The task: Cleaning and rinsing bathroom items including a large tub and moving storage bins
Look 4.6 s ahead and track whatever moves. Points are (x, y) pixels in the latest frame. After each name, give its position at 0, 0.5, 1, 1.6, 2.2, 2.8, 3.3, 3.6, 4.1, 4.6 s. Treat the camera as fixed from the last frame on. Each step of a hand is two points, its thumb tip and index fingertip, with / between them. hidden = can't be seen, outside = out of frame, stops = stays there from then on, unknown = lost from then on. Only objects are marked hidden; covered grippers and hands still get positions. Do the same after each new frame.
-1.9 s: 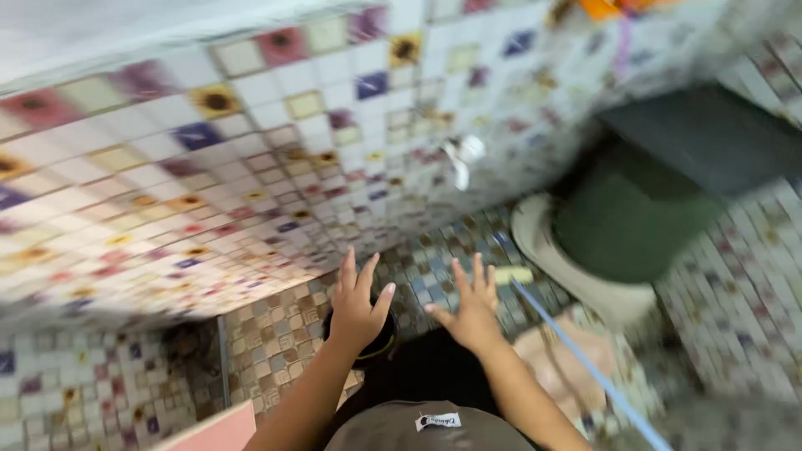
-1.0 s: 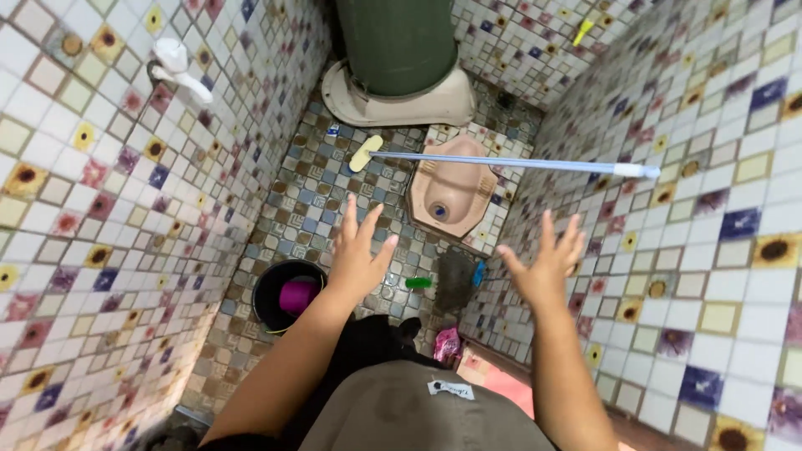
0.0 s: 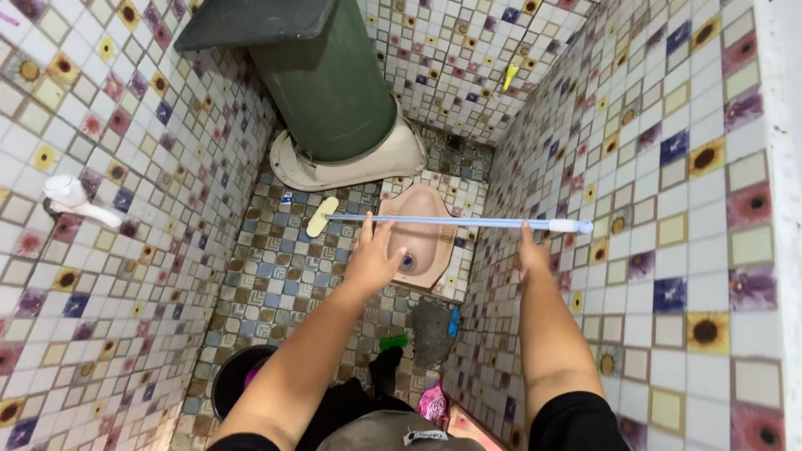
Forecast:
long blue-handled floor brush: (451, 222) (431, 221) (343, 254) (215, 328) (196, 285) (134, 320) (142, 332) (172, 329) (162, 282) (167, 284)
white plastic tap knob: (64, 190) (64, 190) (64, 190) (64, 190) (64, 190) (64, 190) (64, 190) (64, 190) (40, 212) (60, 210)
left hand: (403, 251)/(393, 223) (413, 255)/(392, 223) (327, 310)/(314, 304) outside outside outside outside outside outside outside
right hand: (521, 216)/(543, 238) (515, 216)/(510, 213) (319, 314)/(318, 289) (112, 409)/(114, 396) outside outside outside outside (48, 227)/(55, 194) (76, 219)/(65, 202)

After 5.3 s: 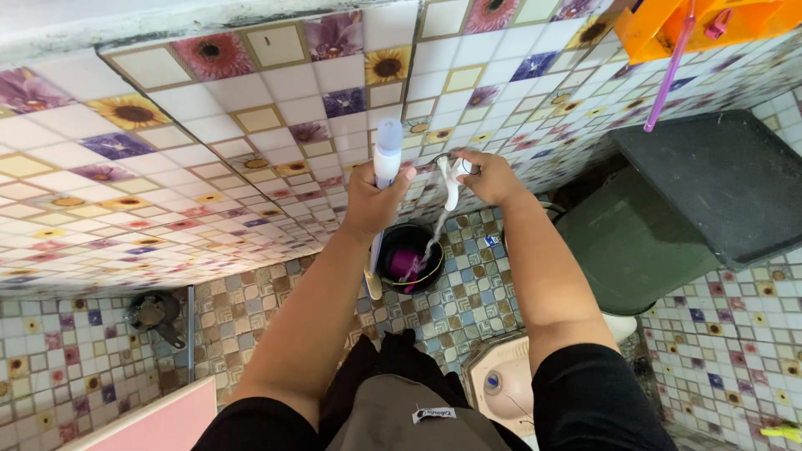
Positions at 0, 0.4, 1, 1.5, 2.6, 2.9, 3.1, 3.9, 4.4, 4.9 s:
long blue-handled floor brush: (380, 219) (382, 222) (380, 234) (367, 257) (284, 327) (293, 324) (306, 337) (319, 398) (337, 358) (388, 377)
white plastic tap knob: (462, 167) (464, 165) (470, 166) (492, 143) stops
left hand: (412, 172)/(396, 197) (415, 178)/(404, 197) (409, 196)/(397, 215) (392, 242)/(378, 255) (304, 334)/(276, 354) (312, 337)/(285, 355) (326, 356)/(295, 372) (369, 447)/outside (376, 354)/(337, 371) (428, 429)/(406, 429)
right hand: (457, 178)/(454, 154) (458, 174)/(457, 150) (473, 176)/(463, 157) (356, 294)/(373, 254) (299, 312)/(298, 310) (307, 323)/(309, 319) (292, 345)/(314, 314) (331, 358)/(330, 339) (340, 346)/(356, 316) (365, 374)/(377, 346)

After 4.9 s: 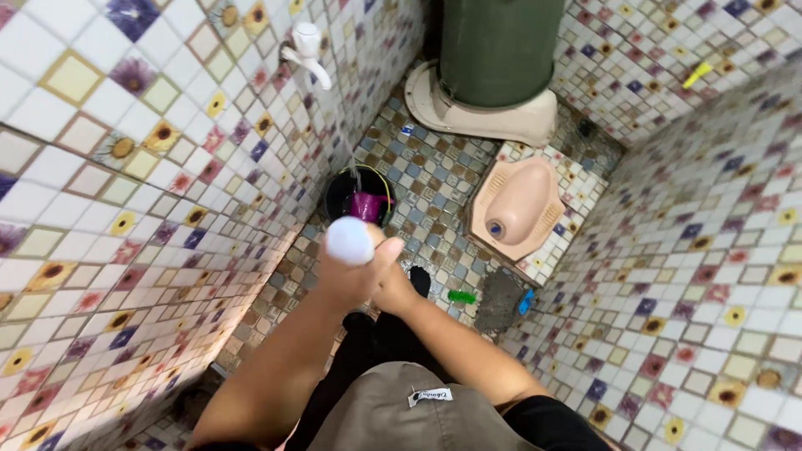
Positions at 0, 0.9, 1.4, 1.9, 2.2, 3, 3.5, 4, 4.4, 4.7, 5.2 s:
long blue-handled floor brush: (357, 251) (566, 325) (508, 313) (453, 237) (414, 222) (592, 230) (794, 337) outside outside outside outside
left hand: (394, 247)/(382, 260) (549, 381)/(524, 380) (511, 403)/(500, 405) (463, 300)/(457, 309) (416, 282)/(411, 287) (554, 236)/(567, 199) (597, 296)/(609, 279) (627, 304)/(635, 292) (642, 292)/(652, 283) (656, 299)/(656, 287) (675, 327)/(684, 304)
right hand: (352, 270)/(347, 248) (453, 294)/(463, 304) (425, 309)/(438, 314) (418, 239)/(430, 245) (385, 241)/(397, 247) (516, 216)/(519, 224) (680, 299)/(670, 307) (728, 293)/(696, 300) (745, 294)/(707, 307) (704, 287)/(686, 294) (670, 327)/(674, 325)

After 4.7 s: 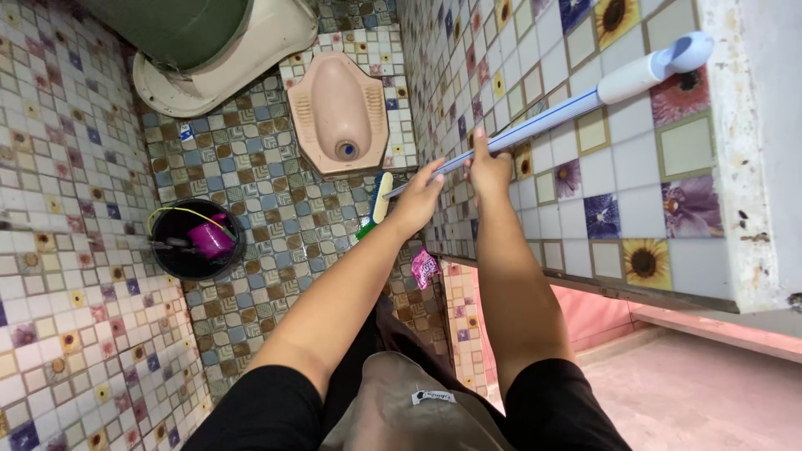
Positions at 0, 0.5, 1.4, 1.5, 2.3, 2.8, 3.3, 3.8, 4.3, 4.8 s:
long blue-handled floor brush: (520, 133) (520, 158) outside stops
dark rectangular tray: hidden hidden outside outside outside outside outside outside outside (230, 100)
left hand: (441, 177)/(444, 159) (460, 199)/(461, 167) (229, 256)/(228, 233) (176, 253)/(171, 232) outside outside outside outside outside/(4, 141) (56, 207)/(82, 218)
right hand: (477, 132)/(479, 145) (466, 196)/(481, 187) (271, 251)/(266, 233) (227, 247)/(223, 230) (69, 65)/(72, 54) outside outside outside (194, 29)/(200, 0) (301, 135)/(320, 132)

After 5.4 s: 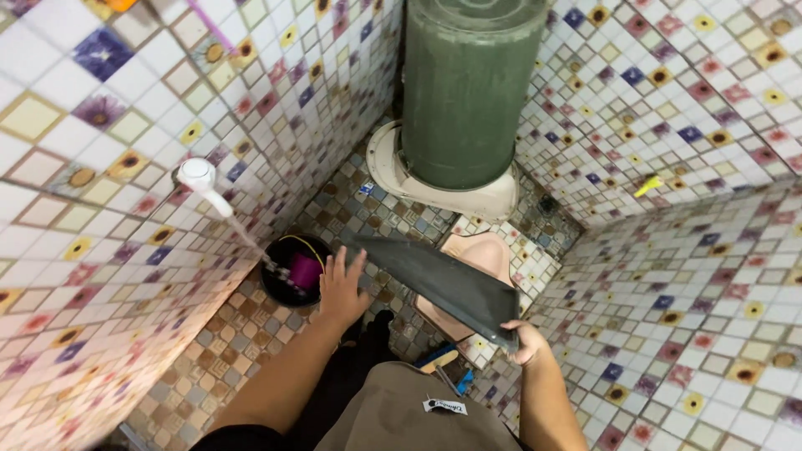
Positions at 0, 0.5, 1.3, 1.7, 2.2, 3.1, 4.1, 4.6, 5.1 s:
dark rectangular tray: (439, 282) (385, 303) (240, 408) (212, 397) (174, 357) (153, 352) (153, 352) (153, 352) hidden
left hand: (360, 292)/(362, 252) (306, 355)/(302, 351) outside outside (123, 430)/(115, 426) (200, 375)/(177, 374) (339, 220)/(335, 205) (374, 153)/(364, 146) (433, 114)/(423, 114)
right hand: (500, 327)/(495, 334) (465, 292)/(459, 291) (287, 360)/(288, 337) (239, 344)/(255, 328) (229, 316)/(242, 294) (208, 340)/(229, 314) (424, 214)/(419, 206) (446, 145)/(439, 145) (520, 149)/(508, 158)

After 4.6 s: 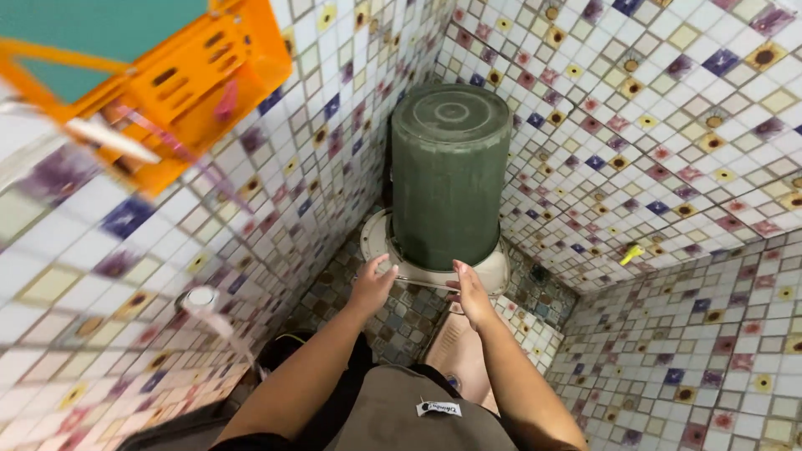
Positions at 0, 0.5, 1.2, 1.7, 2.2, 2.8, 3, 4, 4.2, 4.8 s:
large green plastic tub: (449, 175) (449, 175) (444, 195) (436, 185) (424, 190) (444, 217) (453, 223) (525, 260) (516, 261) (479, 335)
left hand: (398, 271)/(388, 260) (451, 231)/(441, 227) (492, 197)/(478, 172) (484, 199)/(490, 163) (485, 197)/(490, 162) (501, 173)/(480, 159) (504, 175)/(482, 161) (464, 249)/(455, 251) (489, 239)/(481, 236) (455, 341)/(448, 334)
right hand: (465, 265)/(456, 260) (531, 262)/(518, 266) (522, 246)/(513, 259) (507, 265)/(504, 276) (477, 279)/(475, 278) (514, 286)/(494, 296) (524, 296)/(504, 306) (559, 278)/(566, 294) (541, 281)/(551, 286) (505, 348)/(514, 345)

